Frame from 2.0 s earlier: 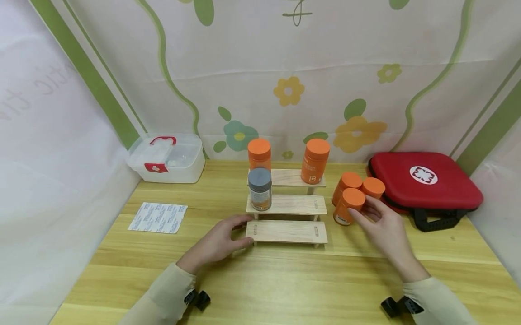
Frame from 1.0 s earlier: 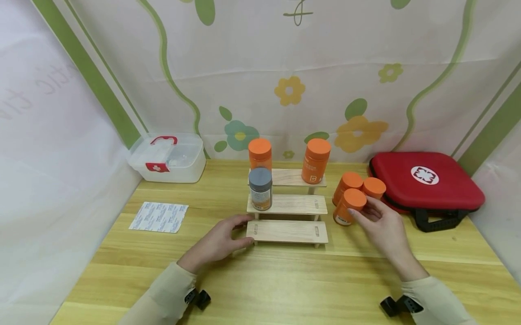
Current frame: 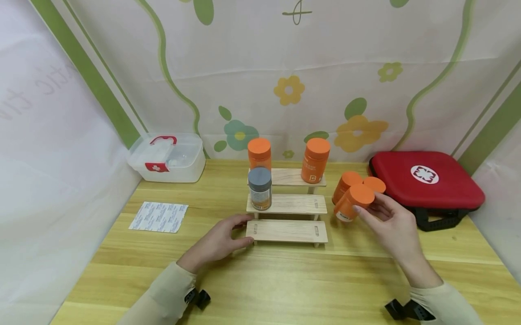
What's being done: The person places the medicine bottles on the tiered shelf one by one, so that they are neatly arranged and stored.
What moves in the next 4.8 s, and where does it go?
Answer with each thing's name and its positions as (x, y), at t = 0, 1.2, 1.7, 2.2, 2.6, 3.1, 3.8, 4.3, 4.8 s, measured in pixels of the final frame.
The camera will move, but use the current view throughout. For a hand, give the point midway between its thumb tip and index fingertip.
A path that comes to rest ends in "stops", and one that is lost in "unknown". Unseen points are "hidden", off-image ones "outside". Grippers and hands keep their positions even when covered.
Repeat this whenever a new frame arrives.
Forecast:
orange medicine bottle: (354, 202) (341, 191) (328, 190) (321, 190) stops
right hand: (362, 201) (350, 192) (336, 188) (328, 189) (323, 187) (323, 188) (328, 191) (348, 196) (367, 201)

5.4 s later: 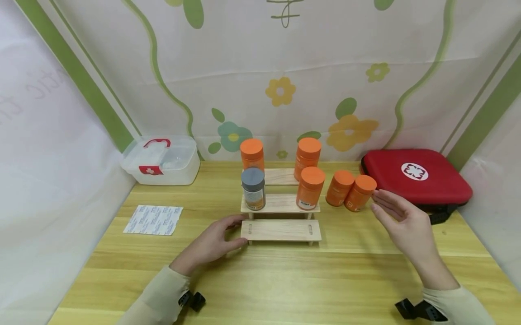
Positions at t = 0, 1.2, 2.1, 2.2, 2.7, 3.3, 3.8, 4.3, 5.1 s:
orange medicine bottle: (360, 193) (360, 193) (359, 193) (359, 193) (362, 196) (365, 201) (359, 205) (351, 209) (337, 215)
right hand: (375, 200) (370, 189) (368, 188) (369, 188) (375, 192) (380, 198) (372, 204) (365, 208) (352, 215)

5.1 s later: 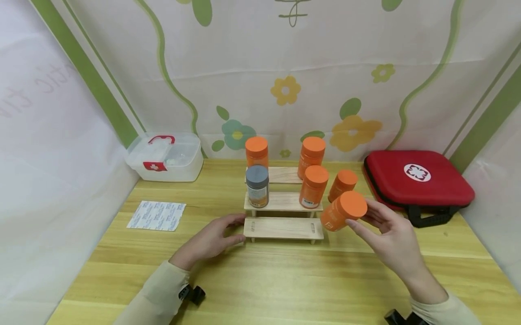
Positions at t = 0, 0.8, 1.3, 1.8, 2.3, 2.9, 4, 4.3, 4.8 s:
orange medicine bottle: (344, 211) (315, 216) (300, 216) (289, 214) (278, 214) (266, 216) (257, 215) stops
right hand: (356, 214) (325, 219) (309, 218) (297, 215) (286, 215) (271, 215) (258, 215) (259, 215) (264, 217)

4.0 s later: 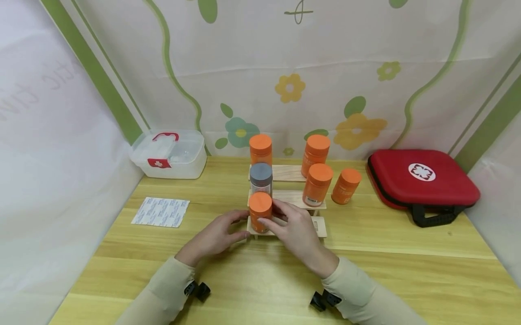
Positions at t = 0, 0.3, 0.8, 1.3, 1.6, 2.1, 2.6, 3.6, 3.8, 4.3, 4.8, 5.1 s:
right hand: (262, 212) (263, 212) (267, 215) (277, 217) (283, 217) (295, 217) (313, 217) (345, 208) (349, 205) (358, 198) (363, 190) (361, 185)

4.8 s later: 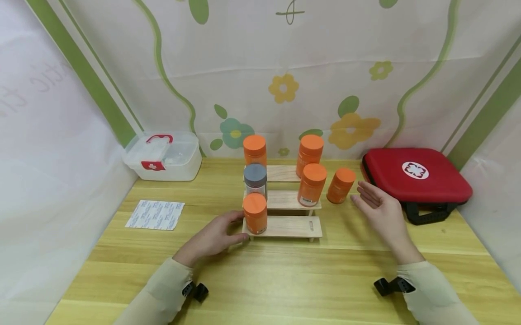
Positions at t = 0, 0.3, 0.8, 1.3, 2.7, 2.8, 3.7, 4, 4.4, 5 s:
orange medicine bottle: (341, 185) (341, 185) (341, 185) (340, 185) (343, 188) (344, 188) (348, 191) (349, 195) (350, 198) (343, 204)
right hand: (358, 189) (356, 184) (348, 179) (346, 181) (351, 185) (351, 185) (356, 190) (359, 195) (359, 200) (353, 207)

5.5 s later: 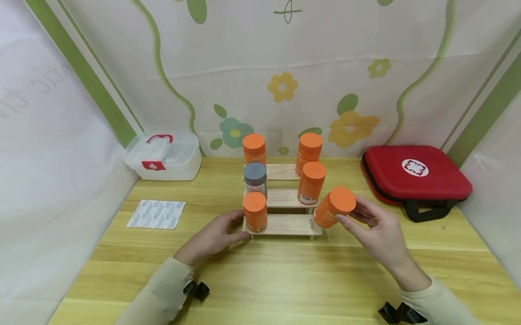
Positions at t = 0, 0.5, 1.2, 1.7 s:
orange medicine bottle: (334, 208) (323, 210) (315, 213) (312, 213)
right hand: (344, 209) (333, 212) (322, 213) (317, 211)

